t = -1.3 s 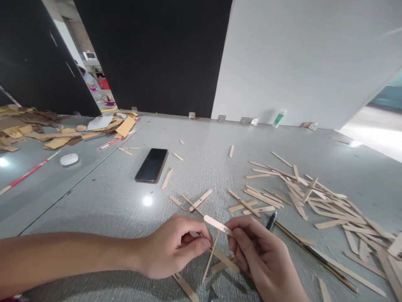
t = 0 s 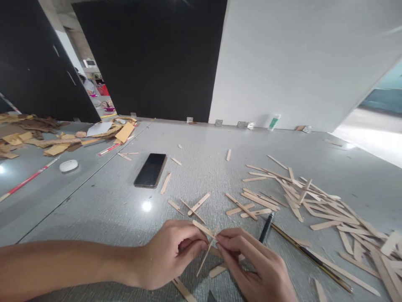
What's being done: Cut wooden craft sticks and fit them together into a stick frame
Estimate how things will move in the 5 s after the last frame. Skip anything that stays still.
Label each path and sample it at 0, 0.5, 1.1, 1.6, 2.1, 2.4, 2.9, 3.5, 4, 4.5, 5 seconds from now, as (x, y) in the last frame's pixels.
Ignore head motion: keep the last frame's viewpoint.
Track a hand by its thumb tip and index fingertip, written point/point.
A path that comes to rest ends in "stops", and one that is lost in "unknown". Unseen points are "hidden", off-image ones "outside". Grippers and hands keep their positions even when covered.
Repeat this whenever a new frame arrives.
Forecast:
notched wooden craft stick: (212, 234) (216, 234) (213, 252) (208, 259) (209, 253) (210, 241) (213, 242) (213, 237) (214, 246) (213, 250) (216, 247)
slotted wooden craft stick: (211, 249) (209, 252) (210, 267) (212, 260) (211, 256) (211, 244) (214, 244) (206, 232) (207, 239) (207, 241) (210, 237)
wooden craft stick: (205, 255) (206, 257) (213, 254) (212, 255) (208, 254) (208, 244) (213, 249) (210, 236) (212, 250) (211, 244) (212, 245)
left hand: (203, 243)/(207, 252) (212, 254)/(204, 254) (212, 264)/(204, 259) (213, 262)/(207, 250) (214, 258)/(210, 244) (214, 262)/(211, 230) (210, 237)/(208, 241) (204, 225)/(207, 230) (209, 236)/(208, 241) (211, 242)/(207, 244) (210, 232)/(207, 235)
right hand: (225, 246)/(222, 255) (229, 244)/(230, 256) (228, 251)/(228, 267) (220, 256)/(217, 273) (214, 251)/(211, 266) (214, 242)/(214, 252) (214, 241)/(214, 253) (226, 239)/(215, 232) (218, 240)/(215, 251) (217, 240)/(214, 253) (214, 242)/(209, 245)

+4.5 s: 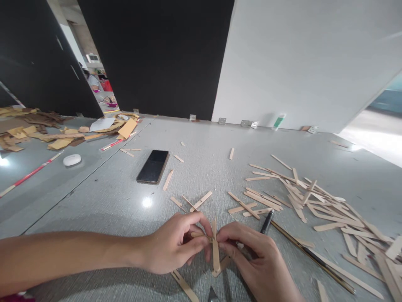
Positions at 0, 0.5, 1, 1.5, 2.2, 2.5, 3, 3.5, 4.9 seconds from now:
notched wooden craft stick: (215, 247) (219, 245) (215, 245) (222, 249) (218, 248) (218, 245) (225, 240) (237, 232) (236, 228)
slotted wooden craft stick: (210, 238) (213, 235) (216, 240) (211, 241) (209, 238) (210, 238) (210, 238) (214, 247) (207, 224)
wooden craft stick: (214, 242) (215, 243) (213, 242) (216, 247) (213, 240) (212, 252) (212, 248) (211, 249) (205, 228)
left hand: (214, 240)/(210, 242) (214, 230)/(210, 233) (215, 232)/(210, 237) (217, 239)/(214, 245) (213, 235)/(205, 223) (214, 231)/(209, 230) (220, 244)/(210, 234) (214, 248)/(210, 245) (212, 225)/(210, 217)
right hand: (220, 238)/(217, 251) (217, 239)/(212, 243) (219, 248)/(217, 242) (222, 251)/(217, 251) (220, 251)/(212, 244) (224, 250)/(212, 250) (229, 243)/(216, 236) (237, 234)/(227, 220) (227, 230)/(224, 239)

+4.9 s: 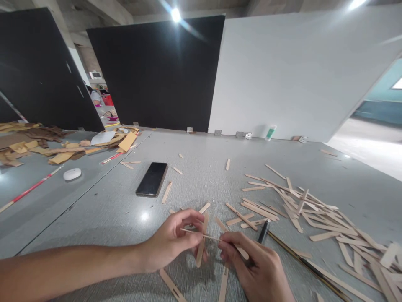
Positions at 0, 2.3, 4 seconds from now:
notched wooden craft stick: (232, 239) hidden (192, 258)
wooden craft stick: (202, 240) (194, 225) (208, 227)
left hand: (208, 236)/(207, 229) (204, 222)/(206, 240) (205, 226)/(207, 234)

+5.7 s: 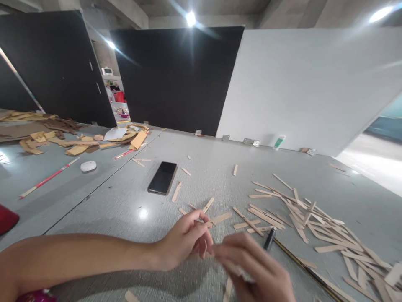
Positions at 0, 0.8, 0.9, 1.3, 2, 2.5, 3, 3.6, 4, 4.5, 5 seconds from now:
notched wooden craft stick: (205, 257) (205, 257) (205, 257) (205, 257) (205, 257) (205, 257) (205, 257) (206, 261) (231, 224) (220, 235) (219, 241)
slotted wooden craft stick: hidden (217, 242) (217, 244) (228, 232) (214, 232) (211, 232) (211, 225) (205, 218) (212, 226) (222, 248) (219, 244)
wooden craft stick: (212, 221) (223, 243) (219, 240) (218, 236) (212, 229) (214, 235) (212, 226) (204, 219) (211, 227) (220, 253) (218, 248)
left hand: (212, 220)/(209, 229) (214, 229)/(208, 240) (214, 228)/(209, 238) (224, 252)/(211, 237) (218, 236)/(210, 237) (219, 235)/(212, 237) (217, 231)/(213, 229) (208, 217)/(207, 224) (210, 220)/(210, 235) (216, 244)/(215, 261) (215, 239)/(212, 244)
right hand: (214, 270)/(202, 261) (226, 241)/(219, 246) (221, 241)/(217, 245) (221, 230)/(220, 239) (224, 227)/(217, 234) (223, 230)/(216, 232) (220, 229)/(218, 238) (216, 255)/(209, 266) (237, 228)/(234, 232) (223, 243)/(222, 248) (220, 247)/(220, 252)

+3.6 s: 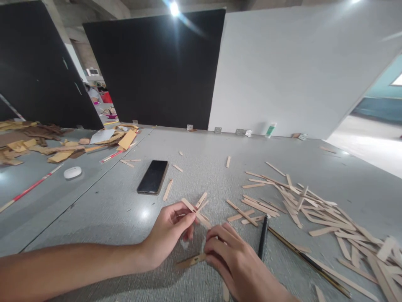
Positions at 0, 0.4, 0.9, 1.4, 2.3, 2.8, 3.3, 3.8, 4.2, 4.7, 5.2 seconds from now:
notched wooden craft stick: (196, 259) (220, 218) (209, 230) (209, 236) (216, 212) (221, 220) (208, 229) (202, 242) (204, 241) (210, 225) (215, 219)
slotted wooden craft stick: (196, 213) (203, 221) (213, 243) (210, 239) (210, 242) (206, 240) (207, 247) (207, 257) (205, 256) (212, 251) (218, 263)
wooden craft stick: (195, 214) (202, 222) (211, 248) (208, 243) (208, 241) (205, 235) (207, 238) (210, 245) (210, 246) (208, 255) (216, 260)
left hand: (198, 212)/(198, 219) (200, 215)/(202, 230) (206, 239)/(207, 257) (205, 235)/(203, 239) (209, 233)/(216, 242) (206, 226)/(212, 236) (207, 227)/(211, 236) (206, 233)/(205, 230) (208, 245)/(208, 227) (213, 243)/(207, 232) (216, 260)/(217, 256)
right hand: (209, 250)/(203, 261) (228, 220)/(226, 225) (216, 237)/(215, 242) (213, 241)/(213, 247) (227, 212)/(221, 219) (226, 214)/(227, 223) (221, 225)/(215, 235) (217, 237)/(207, 246) (217, 238)/(208, 248) (218, 228)/(212, 236) (220, 223)/(216, 226)

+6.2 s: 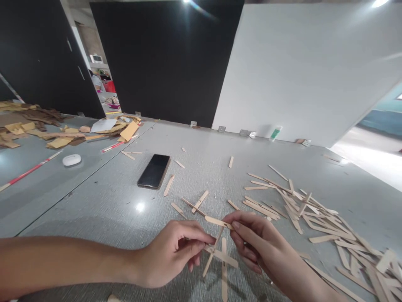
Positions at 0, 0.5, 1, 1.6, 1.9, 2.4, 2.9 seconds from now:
notched wooden craft stick: (224, 224) (226, 240) (224, 237) (217, 226) (217, 231) (216, 220) (222, 217)
slotted wooden craft stick: (217, 253) (218, 269) (217, 272) (214, 256) (213, 242) (211, 240) (211, 238)
wooden craft stick: (213, 252) (215, 264) (214, 270) (213, 256) (212, 243) (212, 245) (213, 238)
left hand: (209, 245)/(219, 252) (213, 251)/(220, 266) (209, 255)/(219, 265) (202, 242)/(217, 248) (203, 231)/(211, 239) (205, 231)/(199, 215) (207, 230)/(208, 234)
right hand: (229, 217)/(223, 225) (226, 225)/(224, 238) (224, 224)/(219, 240) (228, 233)/(217, 227) (226, 240)/(216, 236) (227, 226)/(221, 227) (220, 245)/(210, 236)

